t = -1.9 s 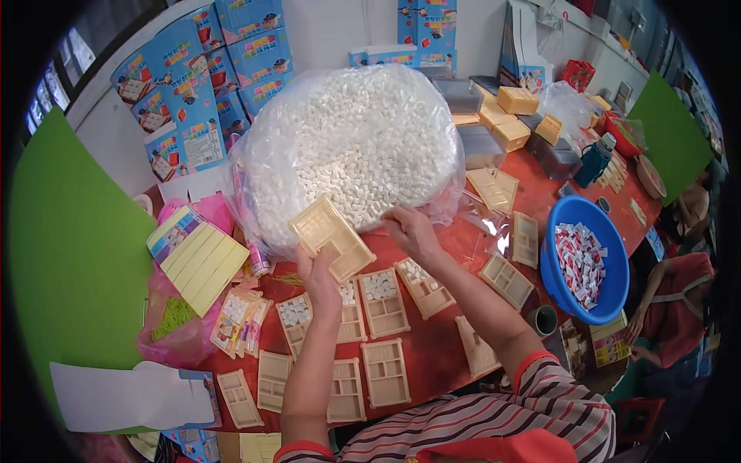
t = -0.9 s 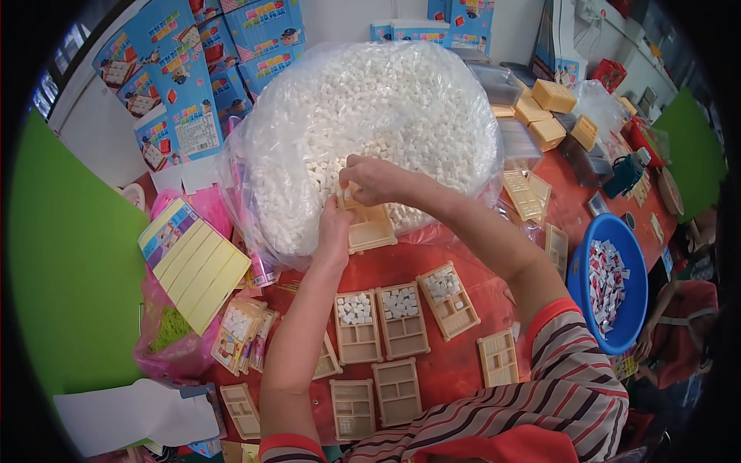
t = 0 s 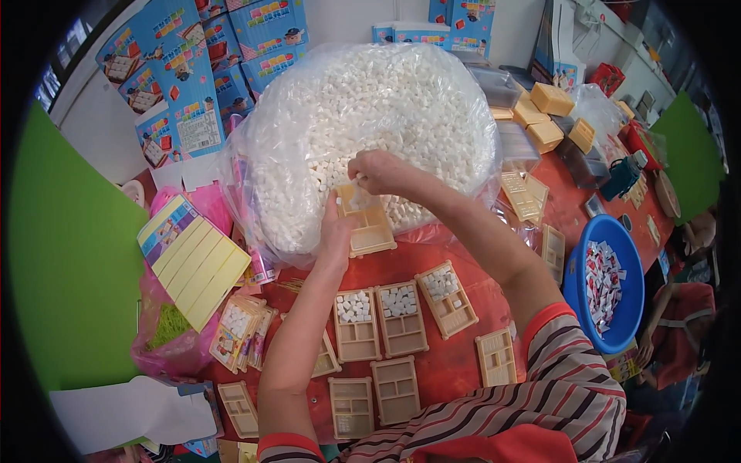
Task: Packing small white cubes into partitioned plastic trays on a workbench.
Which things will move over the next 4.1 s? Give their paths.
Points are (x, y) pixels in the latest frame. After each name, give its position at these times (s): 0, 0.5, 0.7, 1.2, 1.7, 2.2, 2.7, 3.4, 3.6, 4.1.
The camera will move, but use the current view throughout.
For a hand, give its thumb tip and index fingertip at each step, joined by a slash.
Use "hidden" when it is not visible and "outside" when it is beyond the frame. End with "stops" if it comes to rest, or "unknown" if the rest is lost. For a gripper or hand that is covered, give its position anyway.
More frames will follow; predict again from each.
beige partitioned plastic tray: (365, 218) (391, 256) (412, 286) (446, 372) (453, 374) (447, 379) stops
beige partitioned plastic tray: (496, 358) (496, 358) (496, 358) (496, 358) (496, 358) (496, 358) (489, 376) (491, 316) (439, 312) (358, 276)
handful of small white cubes: (360, 194) (384, 234) (409, 264) (448, 353) (451, 356) (452, 363) stops
left hand: (354, 219)/(336, 191) (377, 255)/(359, 216) (398, 287)/(383, 242) (434, 369)/(422, 332) (440, 370)/(423, 337) (430, 370)/(428, 355) (431, 370)/(432, 359) (443, 365)/(441, 340) (458, 343)/(455, 317) (339, 272)/(331, 246)
right hand: (362, 180)/(355, 178) (395, 223)/(381, 216) (431, 241)/(422, 229) (462, 334)/(455, 323) (465, 335)/(458, 325) (469, 349)/(468, 341) (485, 349)/(485, 344) (524, 301)/(525, 299) (475, 296)/(476, 295) (386, 207)/(378, 185)

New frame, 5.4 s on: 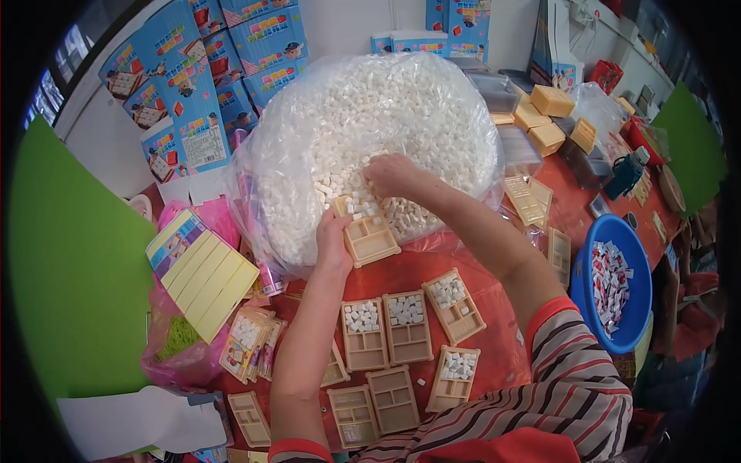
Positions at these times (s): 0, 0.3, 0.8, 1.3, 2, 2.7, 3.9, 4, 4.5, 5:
beige partitioned plastic tray: (366, 228) (365, 228) (395, 266) (477, 355) (495, 369) stops
handful of small white cubes: (360, 205) (359, 205) (388, 245) (478, 339) (498, 358) (494, 356) stops
left hand: (350, 218)/(351, 201) (351, 219)/(350, 199) (380, 260)/(379, 231) (463, 343)/(464, 315) (488, 377)/(489, 347) (408, 378)/(408, 369) (471, 393)/(474, 384) stops
right hand: (373, 180)/(367, 178) (365, 181)/(362, 180) (410, 231)/(400, 224) (495, 325)/(497, 308) (505, 336)/(502, 323) (503, 347)/(503, 338) (495, 351)/(498, 345) (494, 349)/(497, 343) (492, 336)/(492, 331) (500, 342)/(499, 334)

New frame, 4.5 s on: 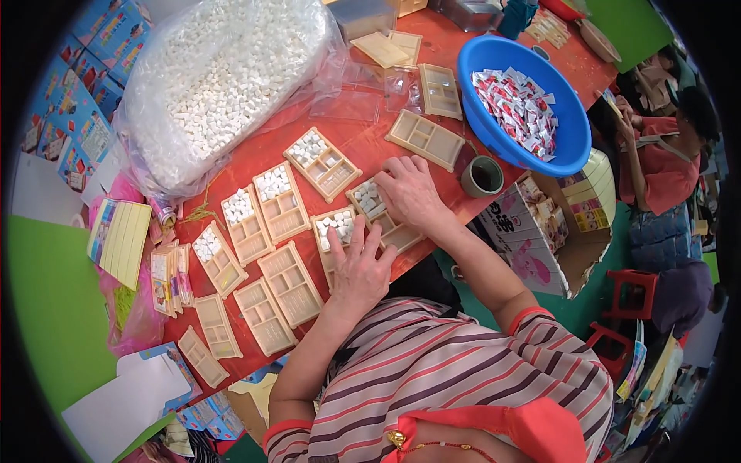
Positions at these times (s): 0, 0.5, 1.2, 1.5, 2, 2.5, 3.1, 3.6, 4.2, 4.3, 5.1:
beige partitioned plastic tray: (425, 140) (425, 140) (425, 140) (425, 140) (425, 136) (379, 145) (229, 164) (192, 162) (200, 129) (198, 126) (202, 134)
left hand: (388, 261)/(388, 249) (385, 258)/(390, 246) (389, 261)/(392, 248) (385, 256)/(386, 241) (388, 257)/(389, 240) (344, 232)/(338, 209) (227, 192)/(236, 171) (196, 194)/(200, 176) (203, 146)/(208, 134) (203, 149)/(207, 136) (208, 155)/(211, 142)
right hand: (384, 187)/(382, 181) (393, 190)/(386, 180) (385, 199)/(384, 194) (389, 189)/(381, 177) (407, 169)/(402, 155) (394, 166)/(389, 162) (268, 150)/(250, 140) (224, 118)/(208, 113) (207, 117)/(195, 118) (208, 106)/(196, 105) (204, 120)/(206, 116)

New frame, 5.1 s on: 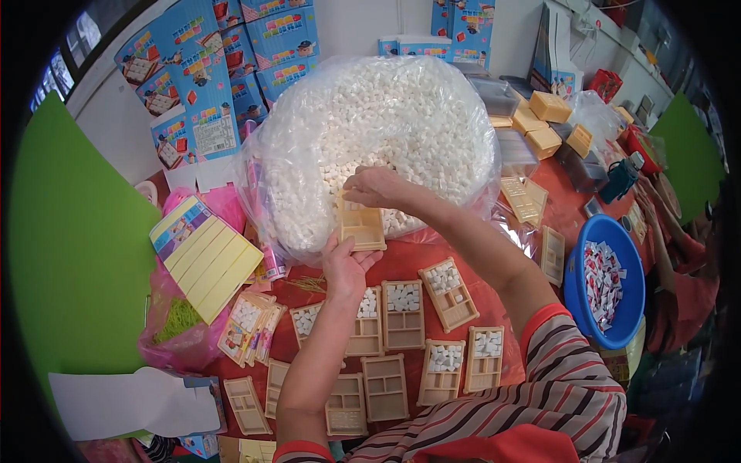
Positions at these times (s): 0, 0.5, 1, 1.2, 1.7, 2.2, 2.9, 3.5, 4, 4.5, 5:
beige partitioned plastic tray: (360, 220) (365, 223) (378, 239) (385, 252) (461, 324) (516, 320) (507, 350) stops
handful of small white cubes: (354, 199) (362, 203) (374, 217) (381, 226) (462, 301) (518, 298) (509, 331) (505, 334) (510, 330) stops
left hand: (350, 237)/(351, 221) (355, 244)/(357, 226) (366, 260)/(365, 238) (373, 274)/(371, 252) (447, 351)/(447, 328) (484, 364)/(481, 338) (474, 371)/(484, 346) (468, 371)/(477, 344) (437, 385)/(443, 362) (416, 412)/(420, 390) (393, 417)/(392, 399)
right hand: (350, 194)/(349, 188) (378, 180)/(374, 176) (385, 209)/(384, 203) (394, 225)/(391, 214) (477, 305)/(480, 275) (529, 312)/(531, 283) (518, 340)/(521, 316) (508, 342)/(520, 319) (480, 361)/(494, 329) (457, 362)/(459, 336) (423, 399)/(412, 383)

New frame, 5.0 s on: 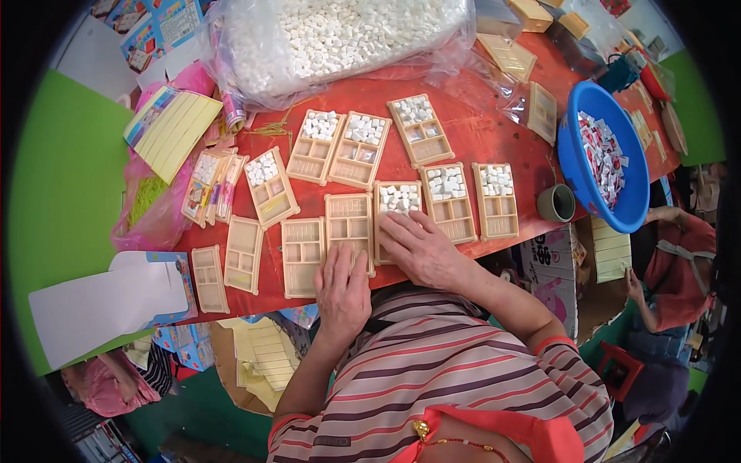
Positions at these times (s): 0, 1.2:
left hand: (364, 279)/(361, 254) (329, 260)/(320, 238)
right hand: (398, 256)/(382, 232) (378, 257)/(362, 242)

